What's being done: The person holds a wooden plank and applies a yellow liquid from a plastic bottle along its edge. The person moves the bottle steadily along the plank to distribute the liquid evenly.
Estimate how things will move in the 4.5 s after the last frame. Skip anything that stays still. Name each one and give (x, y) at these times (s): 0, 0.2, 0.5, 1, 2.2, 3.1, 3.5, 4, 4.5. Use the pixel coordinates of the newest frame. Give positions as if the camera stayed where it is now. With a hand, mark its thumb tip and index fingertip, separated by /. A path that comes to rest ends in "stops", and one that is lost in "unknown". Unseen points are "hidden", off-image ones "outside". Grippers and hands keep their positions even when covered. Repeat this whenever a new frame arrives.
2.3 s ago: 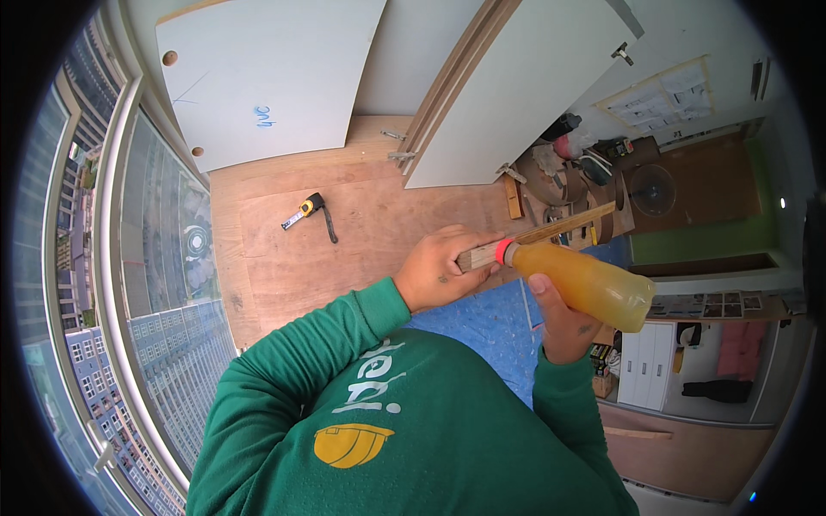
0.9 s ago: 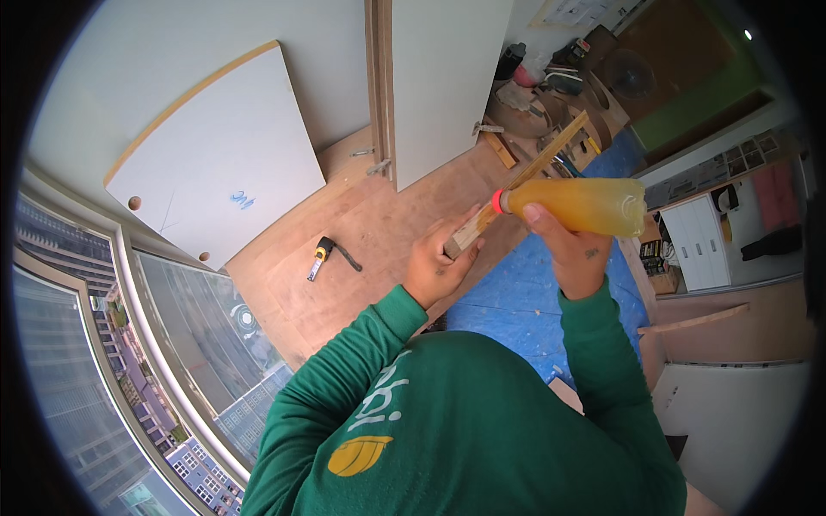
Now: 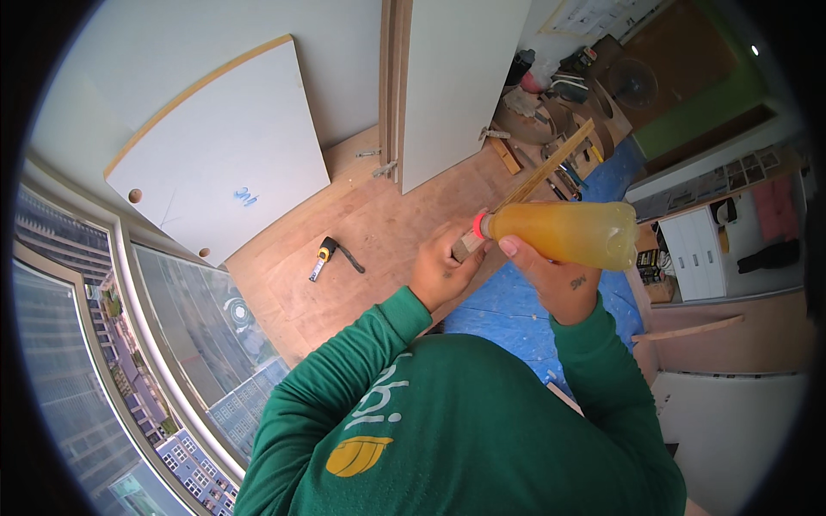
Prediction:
plastic bottle of yellow glue with red cap: (561, 232) (579, 201) (585, 201) (602, 171) (604, 190) (574, 251) (578, 239) (603, 216) (568, 229)
left hand: (484, 250)/(482, 216) (485, 247)/(481, 211) (485, 249)/(483, 212) (492, 260)/(494, 220) (492, 264)/(497, 224) (488, 258)/(487, 221) (482, 255)/(480, 218) stops
right hand: (509, 233)/(516, 211) (531, 209)/(539, 192) (536, 208)/(546, 193) (589, 165)/(577, 176) (594, 180)/(582, 186) (526, 246)/(536, 228) (528, 240)/(538, 223) (562, 215)/(569, 202) (518, 238)/(525, 217)

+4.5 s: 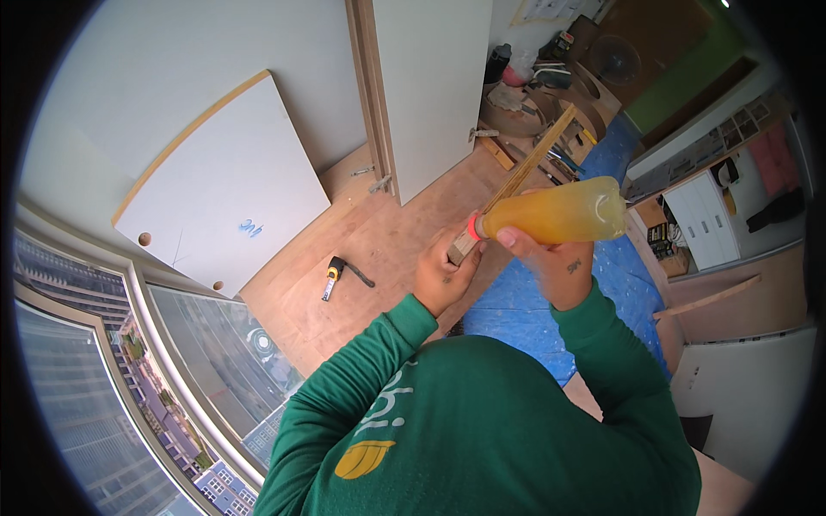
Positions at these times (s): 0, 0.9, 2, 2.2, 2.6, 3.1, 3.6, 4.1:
plastic bottle of yellow glue with red cap: (552, 215) (561, 217) (564, 244) (562, 241) (557, 257) (558, 254) (563, 229) (545, 250)
right hand: (504, 232)/(508, 210) (568, 213)/(541, 202) (513, 253)/(528, 226) (509, 254)/(522, 229) (505, 267)/(516, 243) (509, 261)/(521, 237) (513, 240)/(521, 219) (490, 260)/(496, 236)

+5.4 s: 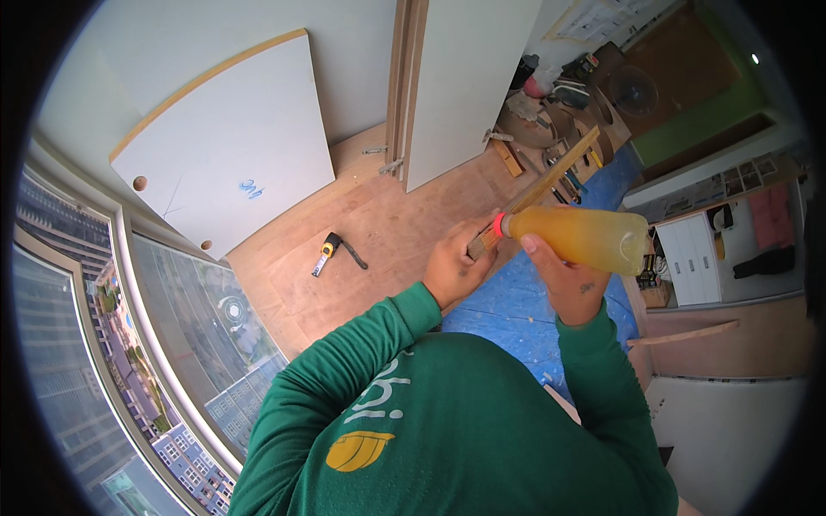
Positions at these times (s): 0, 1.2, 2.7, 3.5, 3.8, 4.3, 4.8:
plastic bottle of yellow glue with red cap: (576, 236) (563, 236) (567, 260) (567, 241) (565, 238) (576, 228) (572, 239)
right hand: (528, 235)/(534, 219) (500, 253)/(512, 225) (513, 263)/(524, 242) (508, 251)/(517, 228) (508, 247)/(516, 225) (548, 230)/(547, 218) (517, 251)/(525, 228)

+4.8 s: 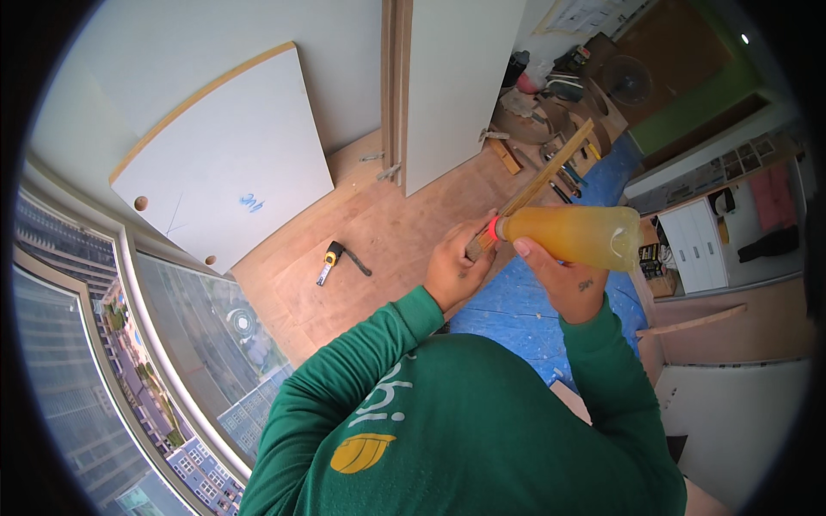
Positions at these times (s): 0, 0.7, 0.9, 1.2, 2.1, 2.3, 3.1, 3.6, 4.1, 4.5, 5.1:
plastic bottle of yellow glue with red cap: (569, 235) (571, 227) (552, 253) (569, 217) (600, 199) (596, 196) (584, 195) (584, 207) (564, 225) (559, 228) (594, 181)
right hand: (514, 251)/(522, 227) (513, 246)/(521, 224) (502, 256)/(507, 237) (513, 232)/(517, 215) (564, 198)/(567, 188) (578, 191)/(571, 189) (573, 188)/(562, 189) (540, 209)/(548, 196) (519, 227)/(522, 214) (511, 228)/(516, 218) (547, 184)/(554, 182)

